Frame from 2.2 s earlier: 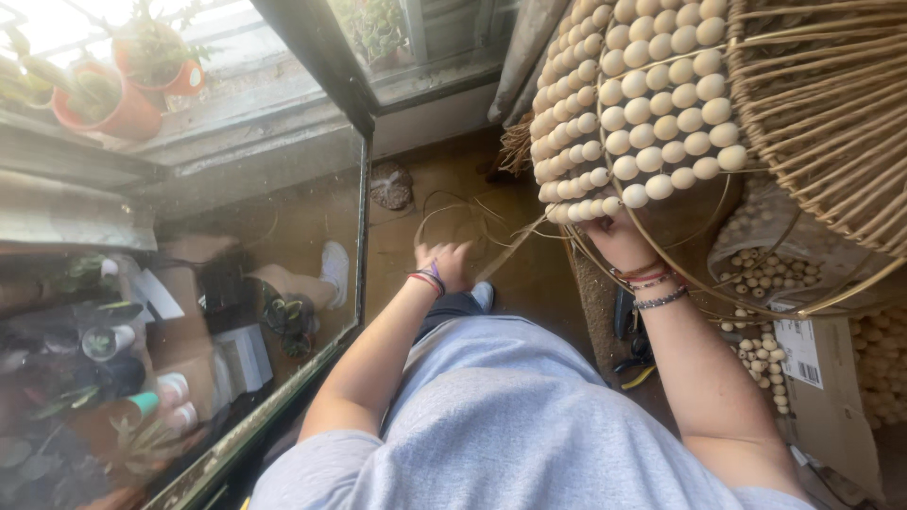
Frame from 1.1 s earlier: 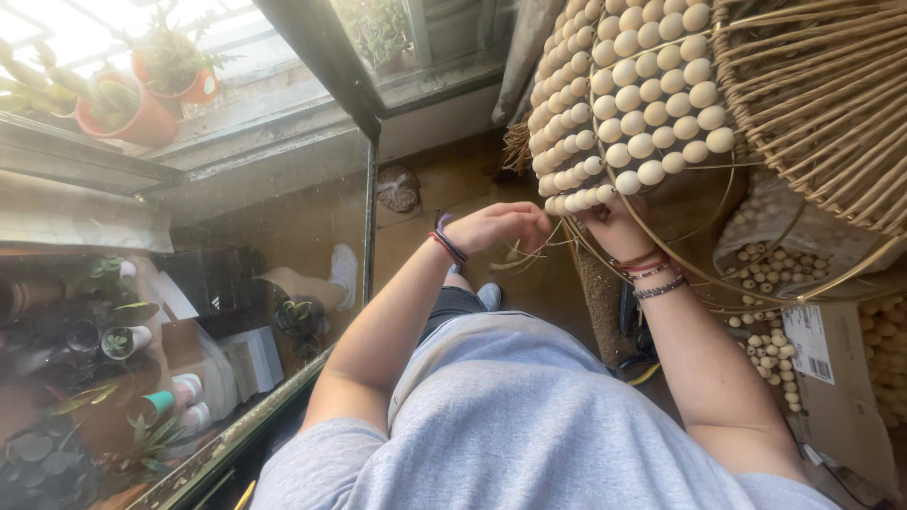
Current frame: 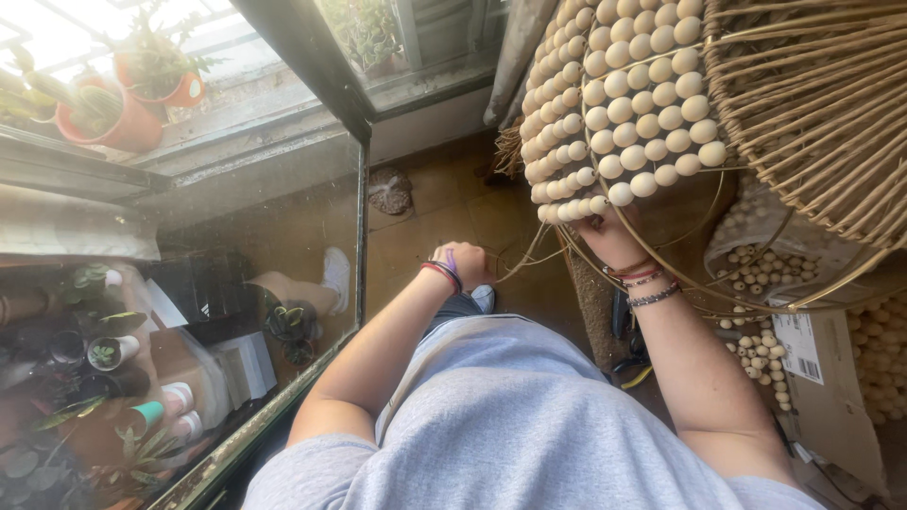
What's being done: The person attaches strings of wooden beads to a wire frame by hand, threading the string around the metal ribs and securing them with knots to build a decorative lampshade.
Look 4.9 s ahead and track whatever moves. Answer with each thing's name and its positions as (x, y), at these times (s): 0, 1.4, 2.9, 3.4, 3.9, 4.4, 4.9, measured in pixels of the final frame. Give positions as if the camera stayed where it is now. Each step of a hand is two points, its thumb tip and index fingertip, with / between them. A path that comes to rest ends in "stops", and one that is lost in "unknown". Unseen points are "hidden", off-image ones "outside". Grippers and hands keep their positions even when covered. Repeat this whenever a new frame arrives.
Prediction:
beaded wire-frame lampshade: (730, 120) (758, 124) (781, 122) (760, 115) (777, 91) (771, 81) (756, 103)
long tan twine string: (522, 261) (521, 235) (591, 235) (616, 200) (629, 202) (642, 205) (616, 194)
left hand: (502, 277)/(485, 273) (535, 263)/(535, 233) (650, 166)/(651, 169) (662, 142)/(651, 143) (660, 163)/(648, 164) (644, 168)/(644, 173) (632, 142)/(631, 140)
right hand: (570, 202)/(588, 215) (583, 219)/(582, 214) (653, 196)/(651, 174) (645, 198)/(638, 170) (653, 203)/(655, 175) (664, 213)/(663, 246) (616, 207)/(616, 240)

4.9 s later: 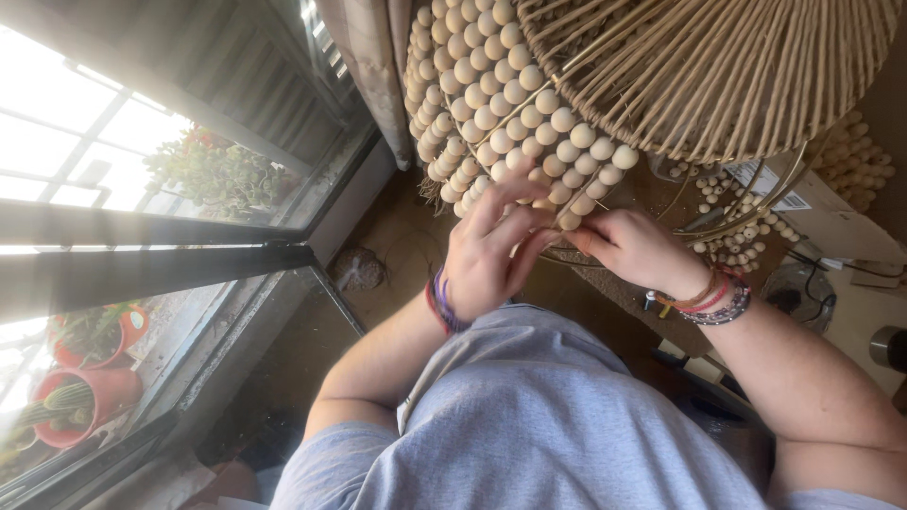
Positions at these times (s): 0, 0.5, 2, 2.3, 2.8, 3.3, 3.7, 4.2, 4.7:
beaded wire-frame lampshade: (624, 106) (620, 110) (639, 117) stops
long tan twine string: (564, 241) (576, 257) (455, 259) (546, 263) (478, 273) (513, 278) (574, 305) (541, 282) (561, 295)
left hand: (555, 230)/(551, 221) (569, 286)/(570, 282) (444, 226)/(440, 238) (559, 262)/(547, 256) (405, 280)/(405, 291) (491, 297)/(477, 305) (546, 256)/(584, 253) (566, 340)/(581, 288) (548, 325)/(598, 287)
right hand: (567, 231)/(585, 252) (568, 222)/(583, 251) (585, 214)/(581, 226) (590, 212)/(577, 217) (592, 206)/(580, 207) stops

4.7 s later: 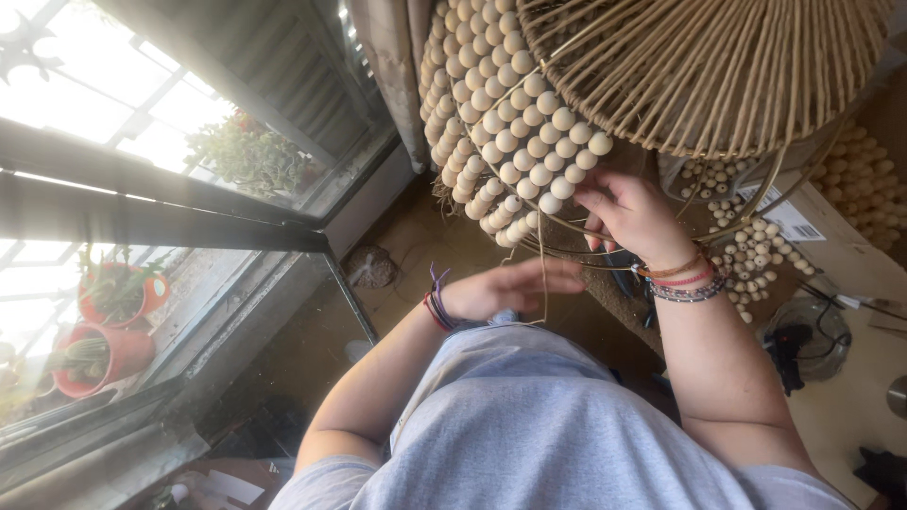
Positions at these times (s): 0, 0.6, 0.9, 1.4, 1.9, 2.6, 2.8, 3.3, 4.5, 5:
long tan twine string: (543, 276) (527, 255) (522, 274) (530, 286) (559, 281) (525, 262) (532, 239) (542, 245) (536, 246) (524, 265)
left hand: (527, 304)/(579, 271) (531, 304)/(584, 265) (505, 311)/(498, 319) (502, 320)/(508, 312) (540, 321)/(554, 299) (497, 296)/(493, 293) (547, 262)/(575, 266) (528, 258)/(538, 279) (517, 247)/(539, 260) (520, 295)/(506, 291)
right hand: (577, 191)/(570, 195) (577, 190)/(571, 196) (577, 187)/(572, 190) (577, 182)/(572, 182) (585, 173)/(583, 175) (592, 165)/(581, 174) (597, 166)/(580, 172) (599, 163)/(581, 162) stops

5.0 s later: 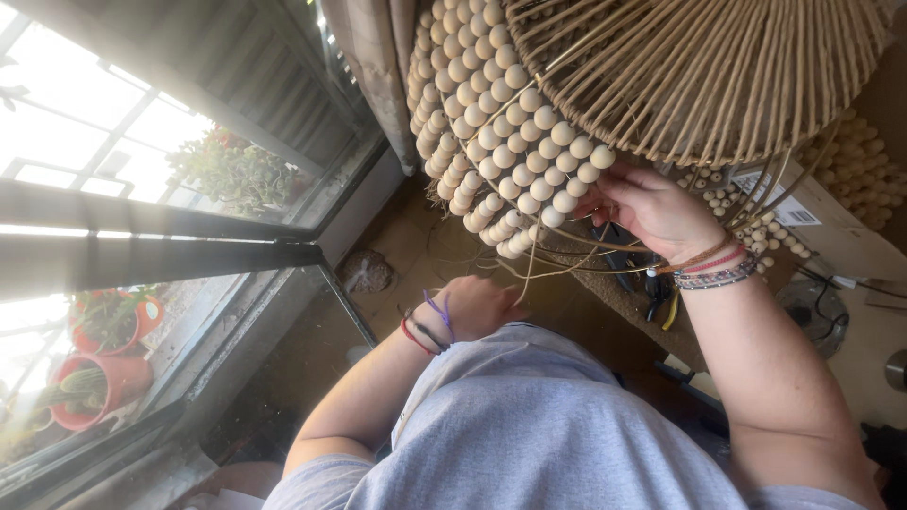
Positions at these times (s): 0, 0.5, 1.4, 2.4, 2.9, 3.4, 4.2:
beaded wire-frame lampshade: (631, 113) (629, 109) (631, 103) (629, 85) (627, 87) (627, 92) (635, 95)
long tan twine string: (527, 276) (533, 275) (547, 265) (570, 253) (573, 255) (576, 256) (588, 221)
left hand: (526, 308)/(510, 304) (505, 309)/(506, 316) (495, 282)/(491, 287) (613, 163)/(639, 104) (618, 159)/(639, 101) (623, 158)/(649, 105) (653, 105)/(635, 110)
right hand: (598, 175)/(580, 175) (608, 169)/(588, 166) (643, 151)/(623, 137) (646, 143)/(627, 133) (665, 182)/(650, 176) (664, 202)/(651, 198) (634, 180)/(622, 179)

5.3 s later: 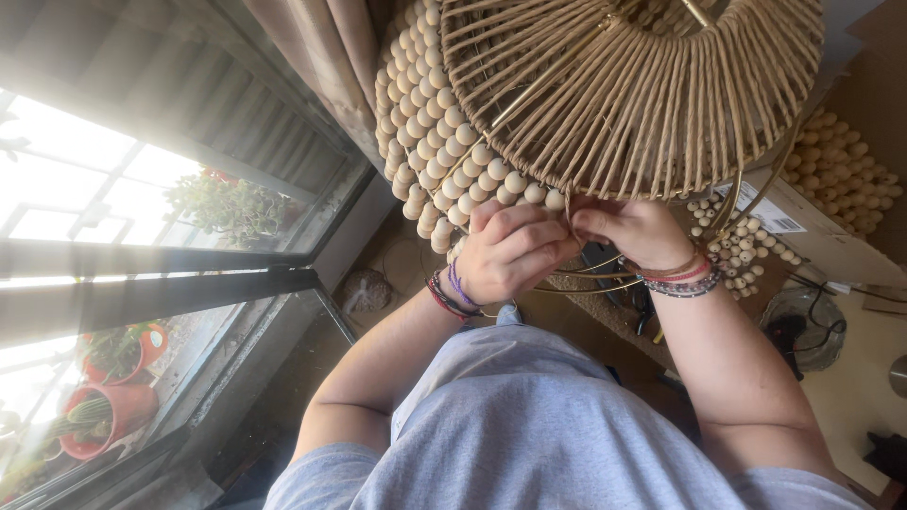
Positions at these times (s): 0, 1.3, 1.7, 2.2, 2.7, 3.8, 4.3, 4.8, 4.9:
long tan twine string: (571, 220) (630, 317) (621, 308) (642, 313) (612, 328) (604, 342) (598, 321) (565, 316) (561, 321)
left hand: (576, 247)/(579, 245) (590, 241)/(595, 229) (466, 312)/(445, 312) (486, 399)/(620, 340) (610, 206)/(616, 177) (583, 213)/(563, 194) (507, 318)/(491, 331) (589, 217)/(562, 186) (592, 233)/(575, 221)
right hand: (583, 213)/(574, 215) (598, 191)/(596, 153) (603, 205)/(597, 214) (602, 213)/(588, 205) (612, 235)/(609, 239) (620, 222)/(617, 231) stops

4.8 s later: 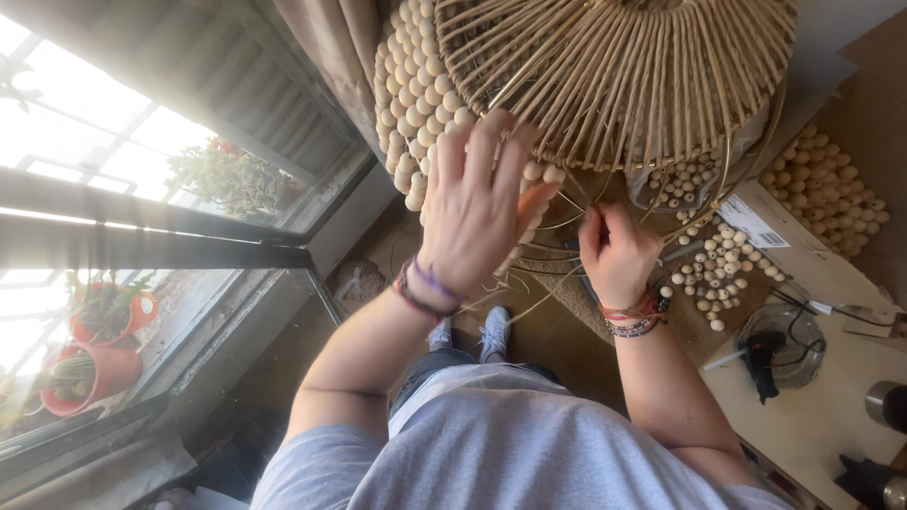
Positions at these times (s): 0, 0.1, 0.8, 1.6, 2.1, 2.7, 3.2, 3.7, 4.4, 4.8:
long tan twine string: (539, 297) (530, 295) (557, 282) (559, 232) (547, 263) (543, 282) (531, 290) (539, 286) (552, 235) (544, 243)
left hand: (556, 184)/(532, 152) (560, 203)/(544, 189) (545, 260)/(515, 244) (540, 215)/(591, 226) (553, 268)/(574, 244) (545, 216)/(574, 216) (547, 237)/(581, 234) (543, 242)/(544, 280) (544, 245)/(554, 262) (555, 272)/(569, 266)

